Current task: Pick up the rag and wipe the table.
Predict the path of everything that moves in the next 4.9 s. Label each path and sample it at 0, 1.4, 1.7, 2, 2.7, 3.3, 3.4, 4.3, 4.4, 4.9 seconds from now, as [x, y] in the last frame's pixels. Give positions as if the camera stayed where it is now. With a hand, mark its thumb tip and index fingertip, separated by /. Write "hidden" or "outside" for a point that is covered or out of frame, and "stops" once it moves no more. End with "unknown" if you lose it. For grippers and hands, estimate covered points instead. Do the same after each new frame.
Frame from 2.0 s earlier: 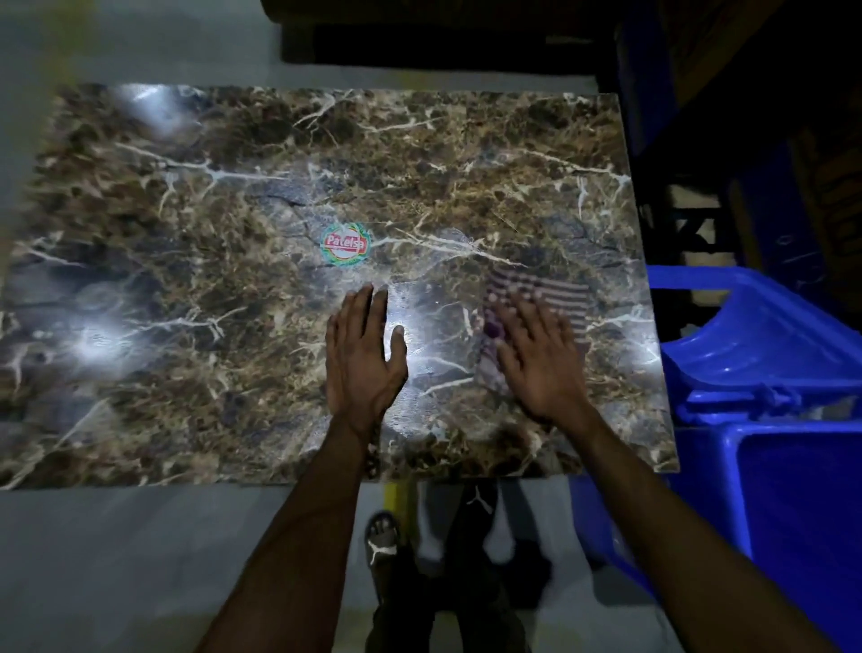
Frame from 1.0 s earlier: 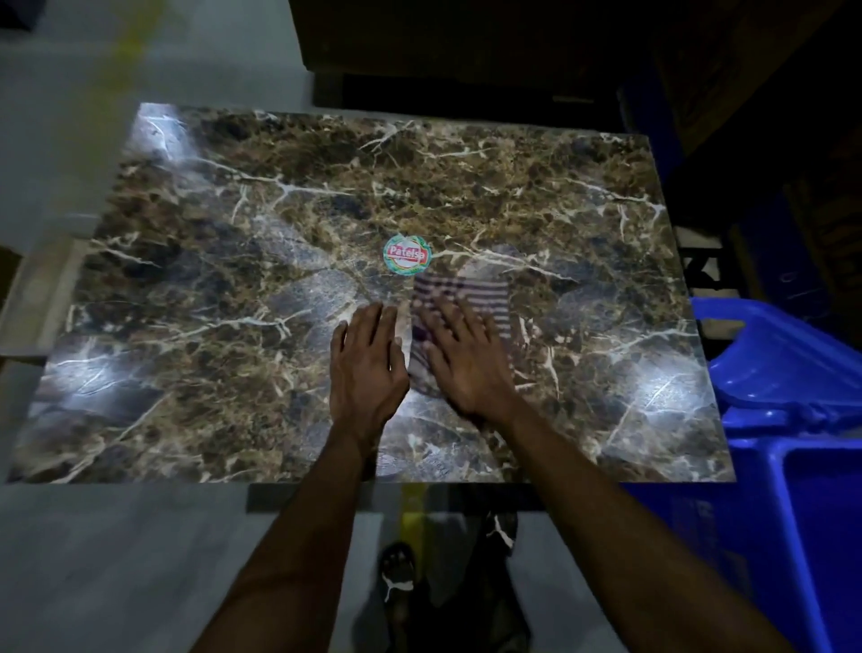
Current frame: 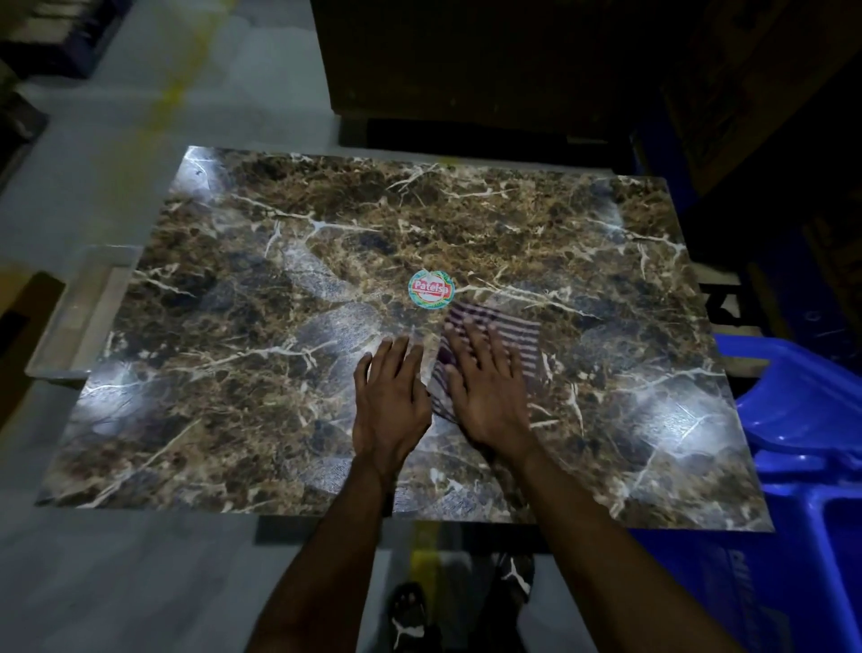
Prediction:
purple and white checked rag: [488, 361] [513, 476] [534, 421] [540, 490] [610, 468] [654, 441] [633, 406] [642, 464] [679, 459] [699, 472]
left hand: [413, 378]/[413, 348] [426, 439]/[423, 399] [446, 451]/[443, 408] [449, 451]/[448, 406] [502, 447]/[496, 410] [523, 432]/[506, 410] [526, 432]/[511, 400] [557, 433]/[550, 390] [559, 432]/[551, 389] [622, 468]/[583, 386]
right hand: [454, 366]/[457, 328] [487, 488]/[481, 441] [496, 421]/[503, 379] [512, 503]/[506, 453] [576, 471]/[575, 425] [619, 443]/[624, 401] [601, 404]/[607, 367] [617, 480]/[605, 431] [649, 472]/[638, 425] [667, 485]/[658, 435]

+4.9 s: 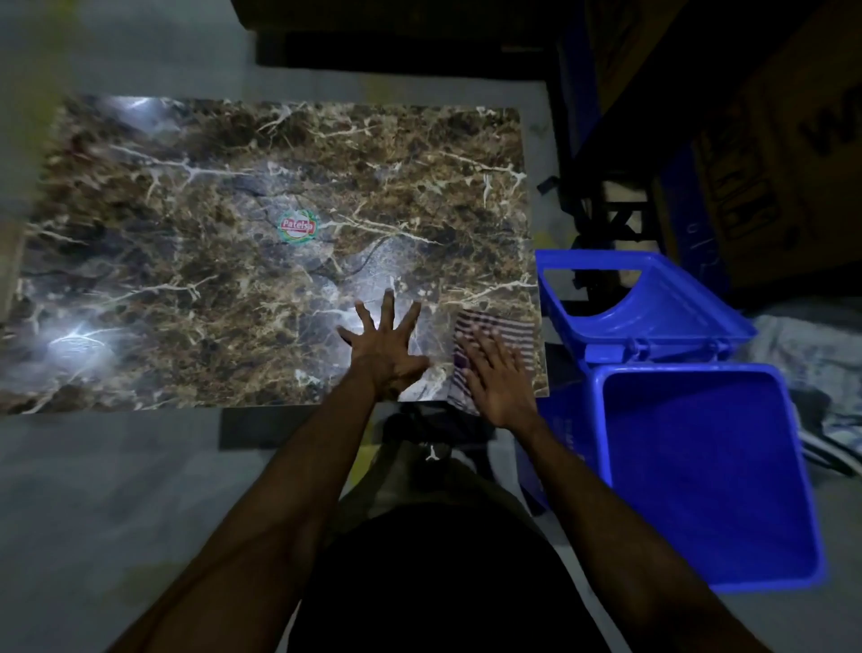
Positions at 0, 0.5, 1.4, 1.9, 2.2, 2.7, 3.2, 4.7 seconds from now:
purple and white checked rag: [493, 359] [477, 329] [522, 304] [523, 374] [457, 392] [398, 412] [377, 426] [370, 437]
left hand: [436, 360]/[415, 302] [425, 363]/[425, 291] [437, 373]/[432, 282] [429, 369]/[418, 310] [413, 406]/[412, 369] [353, 412]/[363, 417] [360, 450]/[370, 421] [323, 467]/[317, 429]
right hand: [470, 370]/[468, 336] [454, 337]/[454, 305] [501, 307]/[507, 277] [502, 378]/[518, 350] [438, 401]/[440, 373] [412, 398]/[397, 392] [426, 415]/[379, 409] [432, 427]/[413, 409]

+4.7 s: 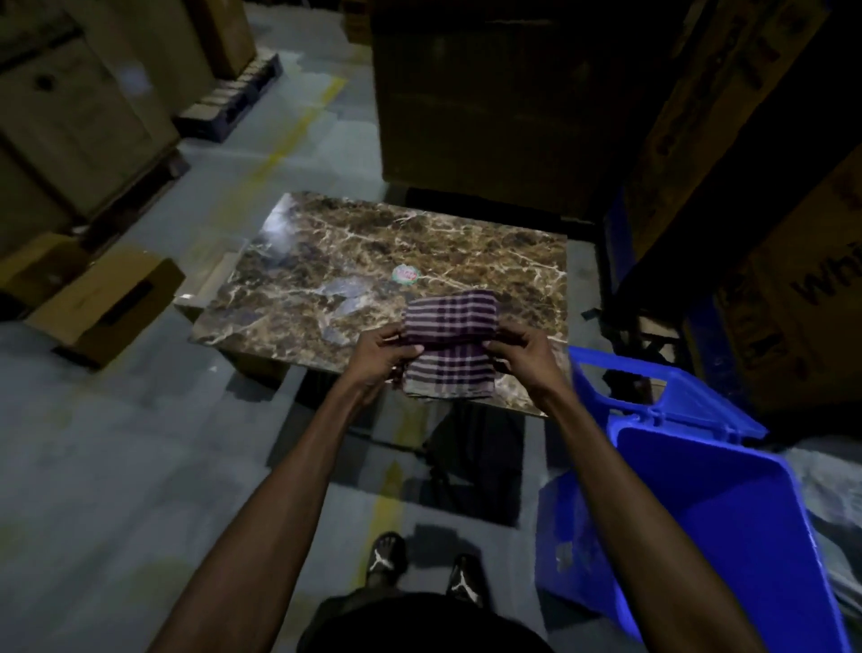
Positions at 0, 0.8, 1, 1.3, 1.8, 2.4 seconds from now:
purple and white checked rag: [450, 345] [195, 354] [159, 327] [152, 296] [162, 252] [204, 255]
left hand: [419, 355]/[418, 338] [188, 358]/[179, 341] [151, 333]/[152, 323] [140, 300]/[142, 297] [153, 256]/[156, 253] [198, 256]/[195, 256]
right hand: [488, 345]/[479, 332] [206, 324]/[179, 315] [154, 306]/[161, 277] [146, 292]/[155, 290] [158, 253]/[165, 252] [209, 258]/[217, 257]

